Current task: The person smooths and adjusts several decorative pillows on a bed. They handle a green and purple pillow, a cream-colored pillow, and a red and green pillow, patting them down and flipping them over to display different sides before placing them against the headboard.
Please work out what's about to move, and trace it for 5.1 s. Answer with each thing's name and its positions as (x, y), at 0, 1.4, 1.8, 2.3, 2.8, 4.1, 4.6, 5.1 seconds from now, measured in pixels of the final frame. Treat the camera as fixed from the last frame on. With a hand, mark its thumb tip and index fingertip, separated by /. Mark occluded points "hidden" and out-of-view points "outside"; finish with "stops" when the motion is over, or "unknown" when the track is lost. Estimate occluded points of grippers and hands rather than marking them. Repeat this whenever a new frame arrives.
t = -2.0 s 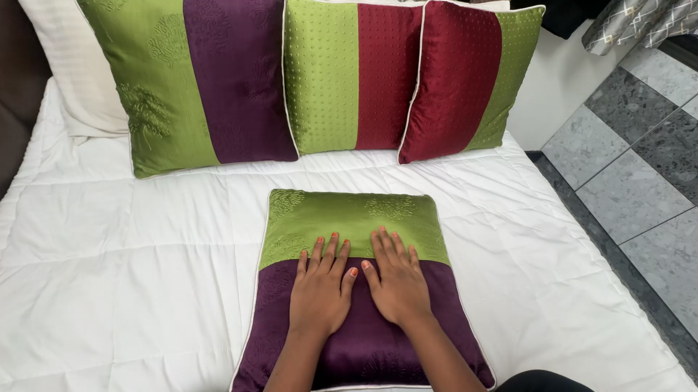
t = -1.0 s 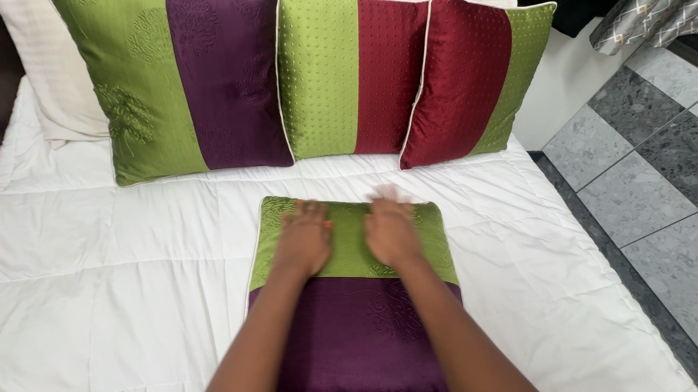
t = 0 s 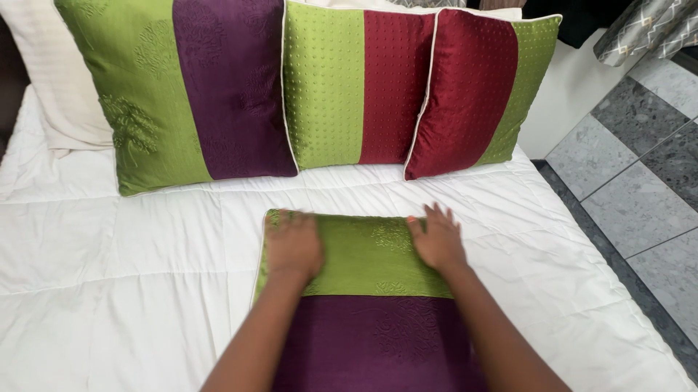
left hand: (313, 231)/(306, 214) (328, 276)/(314, 246) (348, 275)/(340, 245) (311, 246)/(286, 221) (362, 258)/(358, 227) (338, 245)/(328, 216) (350, 224)/(351, 206) (311, 234)/(293, 213)
right hand: (409, 219)/(426, 206) (389, 282)/(403, 247) (357, 278)/(364, 243) (403, 240)/(425, 219) (366, 253)/(373, 225) (396, 244)/(402, 219) (356, 227)/(358, 206) (384, 228)/(402, 212)

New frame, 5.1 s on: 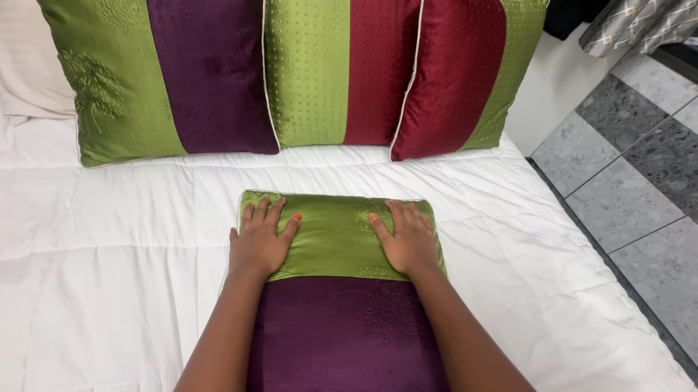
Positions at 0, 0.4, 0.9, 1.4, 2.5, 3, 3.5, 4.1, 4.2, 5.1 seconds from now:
left hand: (297, 218)/(280, 197) (295, 221)/(276, 201) (292, 223)/(274, 203) (286, 198)/(277, 183) (345, 247)/(335, 221) (309, 270)/(294, 234) (342, 298)/(330, 265) (292, 299)/(267, 267) (304, 306)/(280, 269) (284, 352)/(273, 319)
right hand: (373, 215)/(392, 200) (369, 215)/(389, 196) (368, 214)/(386, 196) (397, 193)/(412, 188) (355, 245)/(366, 217) (394, 263)/(411, 235) (349, 292)/(363, 256) (415, 279)/(440, 259) (408, 285)/(437, 264) outside/(323, 353)

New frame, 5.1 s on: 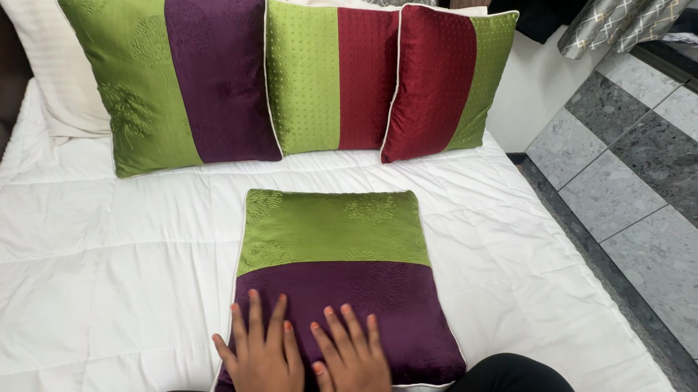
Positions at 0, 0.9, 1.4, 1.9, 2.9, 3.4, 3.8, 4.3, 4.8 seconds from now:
green and purple pillow with cream back: (336, 281) (334, 274) (327, 276) (323, 273) (329, 271) stops
left hand: (286, 326)/(276, 299) (261, 272)/(241, 255) (281, 210)/(283, 193) (314, 267)/(307, 241) (277, 311)/(251, 285) (315, 264)/(301, 235) (290, 262)/(264, 237) (315, 224)/(298, 201) (292, 217)/(268, 198)
right hand: (318, 363)/(319, 326) (407, 291)/(408, 291) unknown

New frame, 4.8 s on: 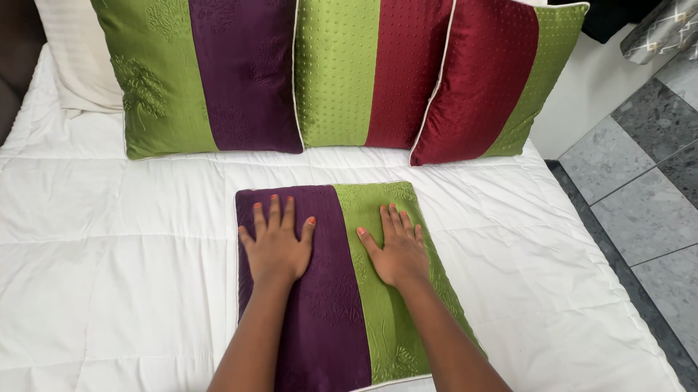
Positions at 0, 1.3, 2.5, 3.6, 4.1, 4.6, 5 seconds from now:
left hand: (311, 220)/(287, 196) (318, 198)/(305, 185) (316, 258)/(311, 229) (346, 314)/(330, 279) (302, 316)/(269, 288) (268, 294)/(228, 272) (348, 249)/(336, 223)
right hand: (360, 229)/(388, 204) (357, 196)/(365, 188) (348, 243)/(358, 216) (348, 310)/(361, 273) (369, 304)/(386, 271) (433, 269)/(455, 254) (348, 250)/(351, 221)

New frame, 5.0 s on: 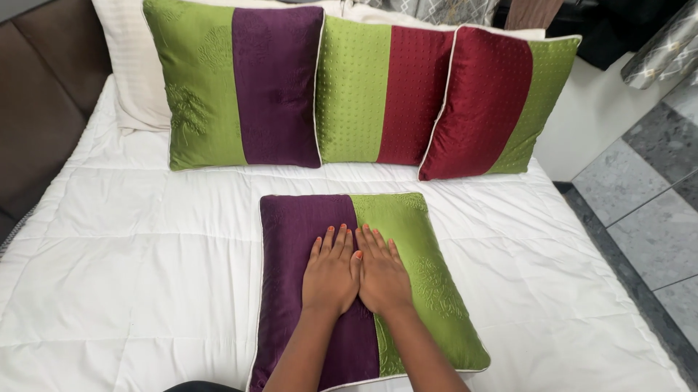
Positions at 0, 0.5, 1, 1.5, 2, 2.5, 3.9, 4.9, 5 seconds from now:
left hand: (357, 253)/(347, 230) (346, 247)/(335, 225) (312, 243)/(296, 223) (345, 209)/(337, 196) (326, 214)/(319, 205) (292, 222)/(283, 213) (329, 263)/(298, 233) (315, 305)/(296, 273) (303, 305)/(283, 278)
right hand: (358, 255)/(361, 229) (381, 247)/(391, 226) (423, 245)/(435, 234) (345, 212)/(347, 200) (362, 214)/(364, 205) (391, 218)/(402, 208) (396, 252)/(408, 230) (396, 282)/(415, 255) (414, 284)/(433, 261)

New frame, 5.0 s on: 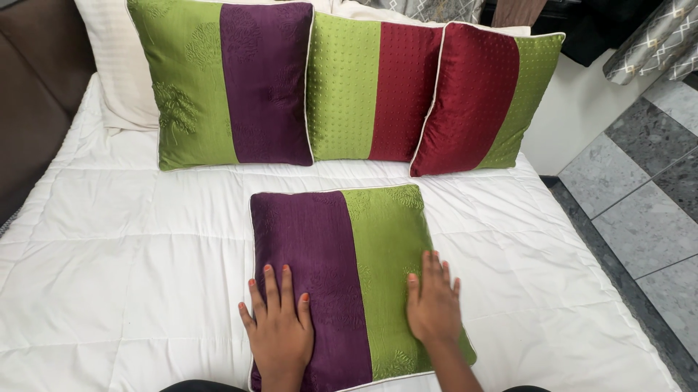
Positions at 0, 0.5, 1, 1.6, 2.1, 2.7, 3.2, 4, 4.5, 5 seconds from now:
green and purple pillow with cream back: (353, 283) (353, 283) (353, 283) (361, 272) (360, 193) (359, 275) (358, 282) (354, 287) stops
left hand: (305, 296)/(285, 270) (340, 312)/(325, 278) (304, 297)/(281, 275) (285, 239)/(276, 261) (286, 218)/(271, 190) (263, 272)/(283, 252) (271, 296)/(298, 262) (350, 298)/(345, 263) (338, 302)/(324, 263) (331, 278)/(314, 242)
right hand: (412, 274)/(431, 251) (378, 313)/(387, 278) (403, 289)/(421, 265) (431, 234)/(432, 248) (455, 211)/(453, 195) (430, 273)/(434, 261) (456, 277)/(436, 270) (381, 283)/(390, 254) (393, 287)/(406, 258) (401, 273)/(423, 247)

